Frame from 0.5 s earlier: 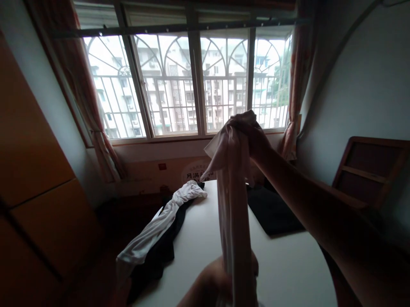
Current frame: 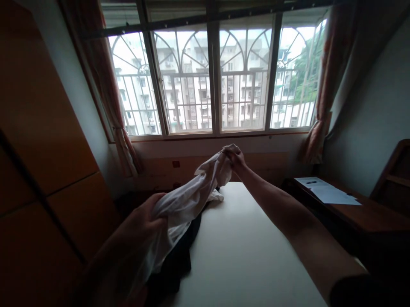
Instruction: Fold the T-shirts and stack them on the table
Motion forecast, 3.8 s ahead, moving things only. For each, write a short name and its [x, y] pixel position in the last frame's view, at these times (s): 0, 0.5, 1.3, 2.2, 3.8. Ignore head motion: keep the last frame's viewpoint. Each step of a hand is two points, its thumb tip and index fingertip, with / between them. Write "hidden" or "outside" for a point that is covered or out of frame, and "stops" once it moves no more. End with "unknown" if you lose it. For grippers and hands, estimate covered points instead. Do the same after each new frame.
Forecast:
white T-shirt: [182, 206] [179, 219] [180, 213] [179, 239] [179, 239]
black T-shirt: [300, 223] [300, 223] [301, 212] [278, 287] [240, 239]
left hand: [171, 221]/[176, 200] [172, 247]/[171, 237] [203, 207]/[200, 196] [260, 267]/[253, 244] unknown

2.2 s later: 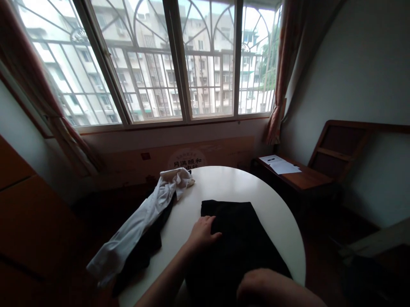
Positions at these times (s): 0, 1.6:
black T-shirt: [234, 243] [208, 216]

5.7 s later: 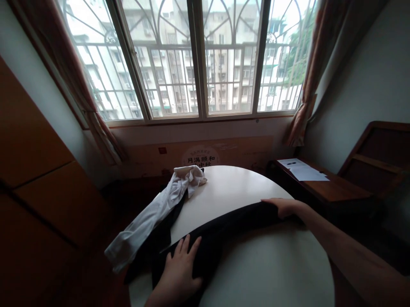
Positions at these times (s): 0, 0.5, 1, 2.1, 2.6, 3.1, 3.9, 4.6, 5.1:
black T-shirt: [215, 232] [228, 231] [199, 213] [162, 205] [161, 198] stops
left hand: [196, 284]/[199, 239] [186, 281]/[203, 245] [155, 250]/[171, 222] [148, 222]/[146, 205] [148, 203]/[153, 193] [163, 213]/[156, 203] [208, 232]/[207, 221] [209, 232]/[207, 221] [207, 216]/[206, 215]

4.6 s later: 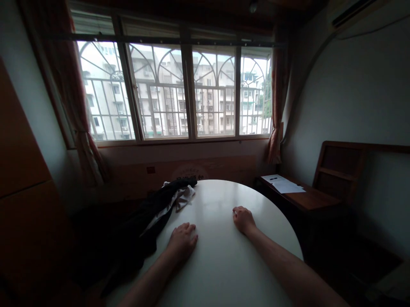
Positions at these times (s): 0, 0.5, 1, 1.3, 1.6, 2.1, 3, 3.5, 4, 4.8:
left hand: [196, 235]/[195, 227] [194, 221]/[193, 221] stops
right hand: [235, 213]/[233, 212] [236, 214]/[234, 213] [233, 211]/[231, 209] [231, 213]/[227, 207] [226, 214]/[224, 207] unknown

